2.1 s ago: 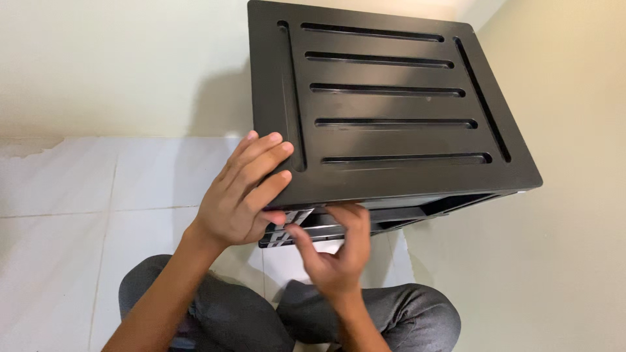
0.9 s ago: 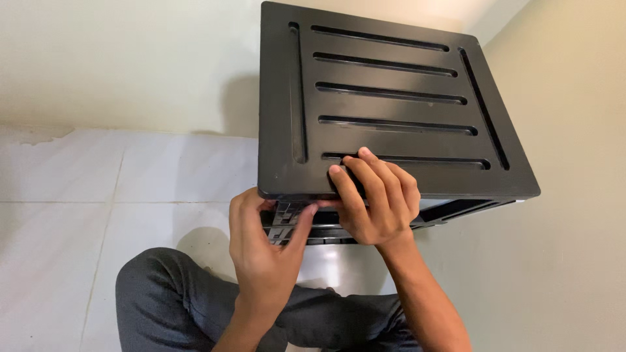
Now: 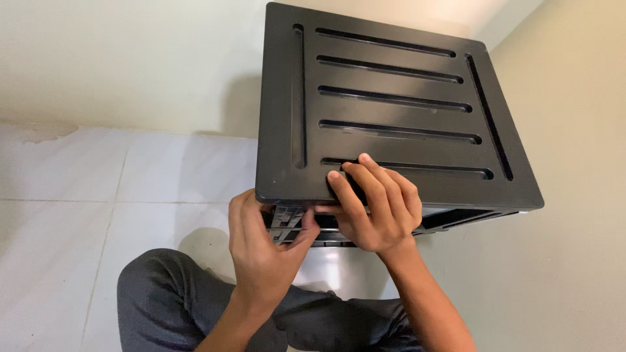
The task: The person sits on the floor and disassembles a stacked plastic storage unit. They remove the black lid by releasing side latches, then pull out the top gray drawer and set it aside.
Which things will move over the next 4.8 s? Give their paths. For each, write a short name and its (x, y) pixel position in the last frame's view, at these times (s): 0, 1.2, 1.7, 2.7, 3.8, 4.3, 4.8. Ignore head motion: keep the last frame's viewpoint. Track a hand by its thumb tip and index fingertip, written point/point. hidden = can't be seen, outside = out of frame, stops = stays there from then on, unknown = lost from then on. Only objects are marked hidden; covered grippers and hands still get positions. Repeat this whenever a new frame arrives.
left hand: (312, 212)/(274, 186) (268, 193)/(274, 152) (267, 194)/(276, 149) (317, 201)/(276, 184) (312, 200)/(275, 182) (309, 202)/(275, 186) (311, 204)/(277, 187)
right hand: (315, 203)/(333, 171) (307, 207)/(322, 165) (309, 204)/(328, 161) (351, 193)/(378, 164) (342, 192)/(366, 162) (319, 195)/(338, 161) (318, 201)/(339, 166)

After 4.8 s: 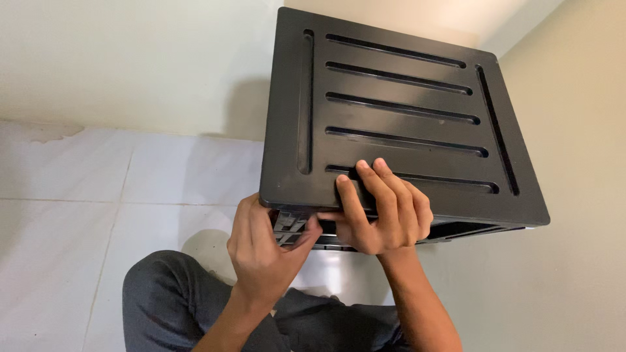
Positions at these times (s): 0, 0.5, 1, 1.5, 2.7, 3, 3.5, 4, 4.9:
left hand: (312, 212)/(278, 195) (314, 211)/(279, 201) (314, 213)/(281, 193) (272, 194)/(263, 188) (282, 200)/(287, 153) (275, 207)/(282, 156) (270, 209)/(279, 158) (253, 194)/(260, 159) (298, 212)/(284, 167)
right hand: (320, 210)/(342, 174) (319, 208)/(345, 172) (318, 208)/(346, 173) (317, 205)/(344, 171) (316, 202)/(343, 169) (315, 206)/(345, 169) (312, 209)/(345, 170) (406, 201)/(448, 179) (340, 214)/(371, 181)

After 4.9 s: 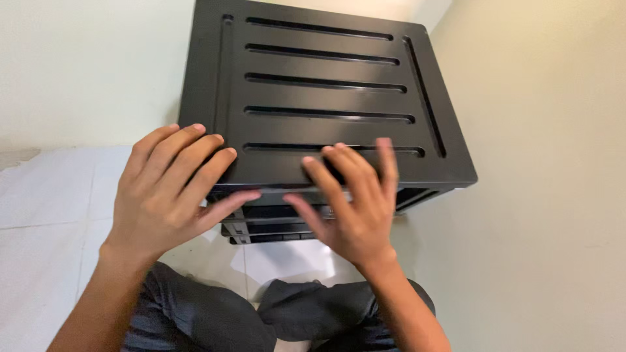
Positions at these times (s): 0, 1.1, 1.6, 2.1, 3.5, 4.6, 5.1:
black slotted plastic lid: (326, 86) (342, 108) (340, 111) (338, 110) (336, 102) (334, 103) (342, 106)
black plastic drawer storage unit: (311, 198) (327, 215) (327, 216) (325, 214) (326, 209) (319, 211) (324, 214)
left hand: (248, 199)/(223, 154) (267, 217)/(228, 199) (266, 219)/(229, 200) (274, 220)/(233, 204) (267, 223)/(231, 213) (215, 208)/(208, 193) (217, 200)/(214, 167)
right hand: (287, 195)/(309, 158) (273, 216)/(294, 168) (272, 216)/(295, 172) (273, 216)/(294, 172) (264, 213)/(292, 163) (267, 212)/(287, 171) (263, 217)/(295, 173)

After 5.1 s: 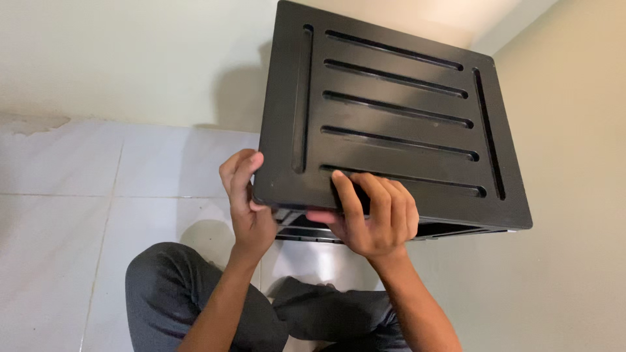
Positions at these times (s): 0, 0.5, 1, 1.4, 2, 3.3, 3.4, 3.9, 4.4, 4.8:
black slotted plastic lid: (396, 111) (381, 105) (365, 105) (355, 114) (351, 139) (356, 142) (358, 144) (364, 139) (354, 143) (375, 152)
black plastic drawer storage unit: (364, 215) (347, 214) (341, 222) (333, 232) (332, 231) (335, 229) (336, 231) (331, 231) (324, 236) (326, 236)
left hand: (259, 190)/(258, 156) (348, 236)/(340, 226) (392, 227)/(393, 189) (353, 239)/(332, 195) (383, 250)/(389, 210) (387, 254)/(382, 207) (387, 255)/(381, 213) (381, 267)/(374, 242) (372, 257)/(367, 250) (370, 261)/(369, 278)
right hand: (304, 211)/(340, 172) (424, 210)/(492, 203) (441, 237)/(491, 216) (408, 268)/(462, 250) (439, 284)/(462, 237) (444, 304)/(453, 233) (443, 307)/(452, 234) (440, 302)/(457, 232) (428, 309)/(451, 240) (495, 326)/(494, 238)

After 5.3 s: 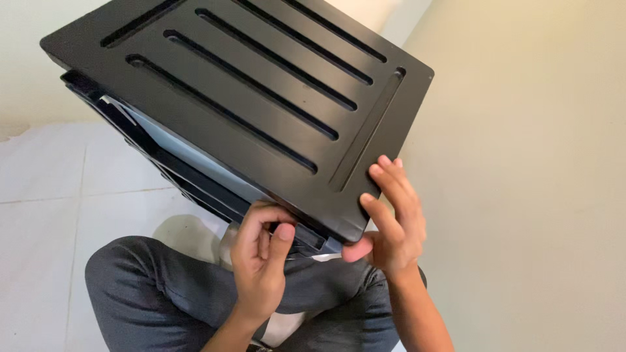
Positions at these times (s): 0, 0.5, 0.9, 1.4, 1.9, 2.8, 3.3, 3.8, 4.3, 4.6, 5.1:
black slotted plastic lid: (251, 86) (259, 94) (269, 91) (269, 94) (303, 86) (291, 88) (299, 87) (317, 85) (316, 61) (318, 58) (322, 64)
black plastic drawer storage unit: (240, 191) (241, 192) (249, 190) (247, 195) (285, 184) (285, 178) (286, 182) (302, 183) (309, 176) (312, 176) (303, 173)
left hand: (288, 225)/(292, 219) (281, 221)/(258, 195) (217, 163)/(173, 150) (197, 150)/(126, 111) (227, 170)/(170, 150) (330, 176)/(343, 157) (210, 177)/(143, 149) (224, 181)/(186, 153) (245, 209)/(202, 178) (209, 202)/(194, 174) (195, 154)/(180, 123)
right hand: (344, 255)/(371, 194) (321, 260)/(368, 201) (320, 236)/(396, 215) (313, 245)/(364, 226) (370, 207)/(453, 190) (358, 199)/(414, 199) (335, 218)/(413, 213) (350, 207)/(426, 199) (374, 188)/(441, 180) (300, 211)/(317, 193) (209, 186)/(249, 161)

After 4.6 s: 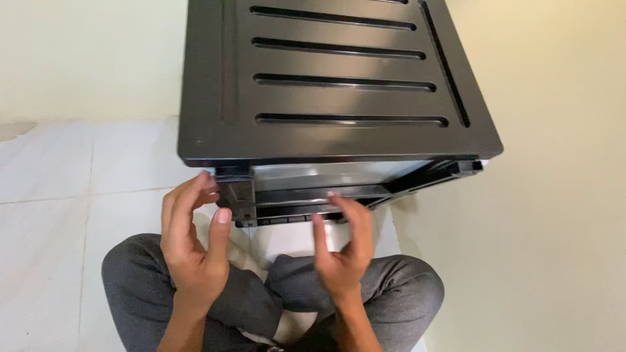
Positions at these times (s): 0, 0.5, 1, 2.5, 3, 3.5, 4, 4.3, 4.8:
black slotted plastic lid: (338, 56) (342, 62) (345, 65) (314, 53) (324, 58) (310, 62) (309, 78) (330, 83) (330, 82)
black plastic drawer storage unit: (328, 179) (322, 179) (324, 183) (298, 170) (298, 172) (288, 178) (275, 177) (283, 178) (280, 172)
left hand: (223, 208)/(206, 178) (211, 159)/(195, 125) (215, 170)/(202, 136) (222, 178)/(199, 152) (251, 203)/(202, 181) (285, 198)/(217, 178) (254, 164)/(210, 132) (271, 202)/(244, 170) (333, 255)/(289, 206)
right hand: (315, 215)/(333, 197) (222, 190)/(266, 166) (225, 198)/(267, 181) (365, 213)/(402, 196) (412, 213)/(406, 197) (391, 199)/(387, 190) (368, 224)/(380, 207) (392, 219)/(397, 205) (405, 194)/(414, 184)

